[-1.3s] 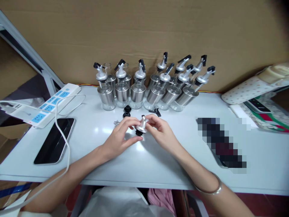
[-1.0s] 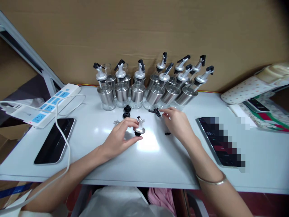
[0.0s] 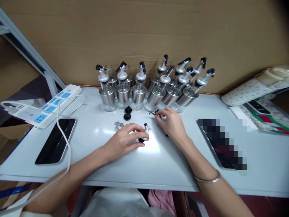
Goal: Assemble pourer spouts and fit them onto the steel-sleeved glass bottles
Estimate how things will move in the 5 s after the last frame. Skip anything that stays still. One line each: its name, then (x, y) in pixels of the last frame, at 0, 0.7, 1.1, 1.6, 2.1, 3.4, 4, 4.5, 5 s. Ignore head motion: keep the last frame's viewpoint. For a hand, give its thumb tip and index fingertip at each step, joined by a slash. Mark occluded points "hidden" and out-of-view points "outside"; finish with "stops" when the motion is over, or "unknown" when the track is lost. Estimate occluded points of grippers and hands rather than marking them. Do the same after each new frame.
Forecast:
silver pourer spout with black stopper: (145, 134) (141, 128) (141, 128) (141, 129) (139, 129) (151, 129) hidden hidden hidden
black spout lever: (153, 113) (145, 116) (145, 117) (144, 118) (141, 118) (165, 128) (152, 30) (157, 13) hidden
left hand: (144, 143)/(149, 138) (141, 136)/(144, 130) (140, 136)/(143, 130) (141, 138)/(143, 130) (139, 136)/(142, 130) (138, 138)/(147, 132) (152, 179)/(142, 177) (151, 177)/(138, 175) (146, 187)/(146, 127)
right hand: (157, 115)/(156, 117) (150, 122)/(148, 125) (148, 123)/(147, 126) (147, 124)/(146, 126) (138, 137)/(142, 126) (146, 132)/(150, 127) (140, 55)/(143, 53) (140, 36)/(146, 34) unknown

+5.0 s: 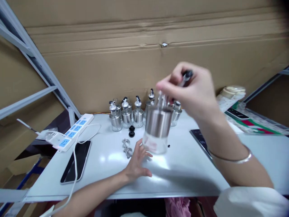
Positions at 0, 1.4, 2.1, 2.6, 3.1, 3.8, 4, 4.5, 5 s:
silver pourer spout with black stopper: (182, 82) (155, 122) (153, 123) (152, 124) (151, 125) (144, 122) (147, 124) (143, 124) (156, 108)
black spout lever: (187, 75) (162, 114) (157, 115) (155, 116) (154, 118) (145, 114) (148, 116) (144, 115) (163, 99)
steel-sleeved glass bottle: (158, 124) (151, 156) (150, 155) (149, 154) (150, 155) (146, 149) (147, 151) (146, 149) (147, 125)
left hand: (152, 182)/(147, 140) (159, 173)/(156, 161) (158, 169)/(156, 160) (158, 166)/(155, 161) (158, 167)/(156, 162) (154, 159)/(154, 159) (156, 161)/(153, 160) (155, 159)/(152, 156) (155, 154)/(152, 146)
right hand: (154, 81)/(182, 83) (151, 116)/(158, 116) (148, 118)/(154, 118) (147, 120)/(152, 119) (146, 123)/(150, 122) (147, 119)/(140, 122) (149, 121)/(143, 124) (144, 125)/(144, 123) (149, 118)/(157, 111)

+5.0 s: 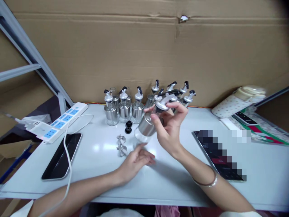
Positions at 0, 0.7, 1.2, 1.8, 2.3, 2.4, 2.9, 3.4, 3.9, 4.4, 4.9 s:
silver pourer spout with black stopper: (162, 104) (141, 86) stops
black spout lever: (173, 93) (142, 82) stops
steel-sleeved glass bottle: (148, 125) (136, 106) hidden hidden hidden hidden hidden hidden hidden hidden hidden
silver pourer spout: (122, 150) (122, 150) (122, 150) (129, 149) (142, 146) (143, 146) (142, 146) (142, 148) (142, 150) (148, 163) (151, 142)
small black spout cap: hidden hidden hidden hidden hidden hidden (165, 147) (147, 141) (146, 142) (157, 161) hidden
left hand: (152, 158)/(150, 147) (155, 161)/(153, 160) (156, 165)/(153, 165) (157, 167)/(153, 169) (144, 146)/(146, 150) (144, 145)/(146, 151) (144, 146)/(145, 151) (142, 145)/(145, 153) (142, 145)/(145, 157) (145, 155)/(149, 168) (130, 135)/(130, 130)
right hand: (151, 116)/(163, 108) (137, 104)/(140, 98) (124, 136)/(120, 132) (129, 153)/(131, 151) (145, 149)/(146, 150) (148, 145)/(148, 146) (166, 147)/(164, 147) (148, 141)/(144, 139) (148, 146)/(146, 142) (160, 169)/(150, 156) (160, 142)/(159, 140)

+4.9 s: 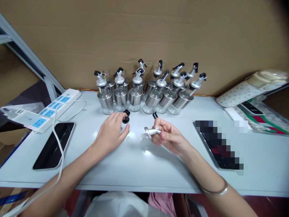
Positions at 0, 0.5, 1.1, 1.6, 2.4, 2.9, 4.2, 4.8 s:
silver pourer spout: (150, 132) (153, 123) (150, 124) (147, 129) (148, 130) (149, 130) (146, 133) (143, 129)
black ribbed stopper: (126, 119) (129, 122) (133, 128) (141, 133) (142, 131) (142, 132) (141, 134) (138, 129)
left hand: (127, 124)/(127, 119) (124, 125)/(131, 122) (128, 129)/(137, 126) (134, 137)/(140, 135) (135, 132)/(140, 131) (137, 134)/(140, 131) (136, 135)/(141, 135) (135, 131)/(137, 131)
right hand: (160, 133)/(159, 131) (156, 127)/(160, 126) (151, 123)/(151, 122) (149, 128)/(148, 126) (150, 128)/(149, 128) (151, 128)/(148, 129) (147, 132)/(145, 133) (142, 128)/(141, 128)

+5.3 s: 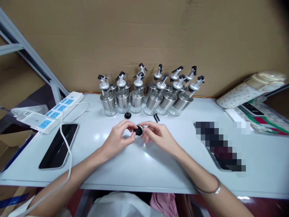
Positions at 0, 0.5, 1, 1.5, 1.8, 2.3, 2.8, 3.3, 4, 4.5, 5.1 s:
black ribbed stopper: (139, 130) (141, 129) (141, 133) (139, 137) (139, 137) (139, 134) (139, 131) (136, 133) (140, 137) (140, 140) (142, 141)
black spout lever: (155, 119) (155, 119) (155, 119) (155, 119) (155, 119) (155, 119) (155, 119) (155, 119) (153, 124) (145, 125) (147, 127)
left hand: (134, 132)/(137, 130) (137, 131)/(137, 124) (140, 137)/(140, 131) (136, 142)/(136, 136) (135, 143)/(135, 138) (136, 137)/(139, 132) (140, 135)/(141, 126) (136, 136)/(142, 130) (139, 140)/(146, 133) (139, 141)/(148, 138) (141, 143)/(150, 138)
right hand: (141, 130)/(137, 128) (140, 132)/(141, 126) (140, 139)/(145, 132) (141, 145)/(144, 136) (141, 146)/(145, 138) (139, 140)/(143, 135) (140, 134)/(144, 132) (153, 122)/(151, 123) (155, 126)/(155, 128) (148, 128)/(147, 127) (149, 129)/(148, 128)

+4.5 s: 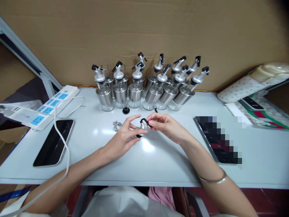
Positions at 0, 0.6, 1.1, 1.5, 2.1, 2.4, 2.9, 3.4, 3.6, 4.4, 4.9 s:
silver pourer spout: (142, 128) (143, 130) (144, 134) (146, 138) (144, 133) (146, 123) (155, 109) (160, 106) (162, 105) (174, 98) (159, 131)
black ribbed stopper: (139, 136) (141, 137) (141, 142) (142, 146) (141, 139) (143, 128) hidden hidden hidden hidden hidden
black spout lever: (145, 121) (147, 123) (146, 128) (148, 131) (145, 127) (158, 117) hidden hidden hidden hidden hidden
steel-sleeved glass bottle: (126, 81) (126, 81) (126, 81) (126, 81) (126, 81) (126, 81) (126, 78) (127, 76) (127, 75) (152, 114) (141, 135)
left hand: (138, 137)/(147, 133) (139, 139)/(149, 134) (141, 144)/(149, 139) (143, 150)/(150, 143) (138, 140)/(148, 138) (136, 134)/(140, 124) (143, 148)/(148, 147) (142, 150)/(146, 151) (142, 150)/(146, 150) (148, 150)/(139, 119) (150, 154)/(147, 127)
right hand: (147, 123)/(146, 122) (148, 124)/(147, 123) (152, 131)/(142, 130) (154, 135)/(142, 132) (150, 133)/(143, 130) (152, 120)/(145, 121) (150, 94)/(161, 113) (121, 69)/(121, 57) (122, 73)/(121, 63) (157, 98)/(163, 91) (144, 134)/(143, 120)

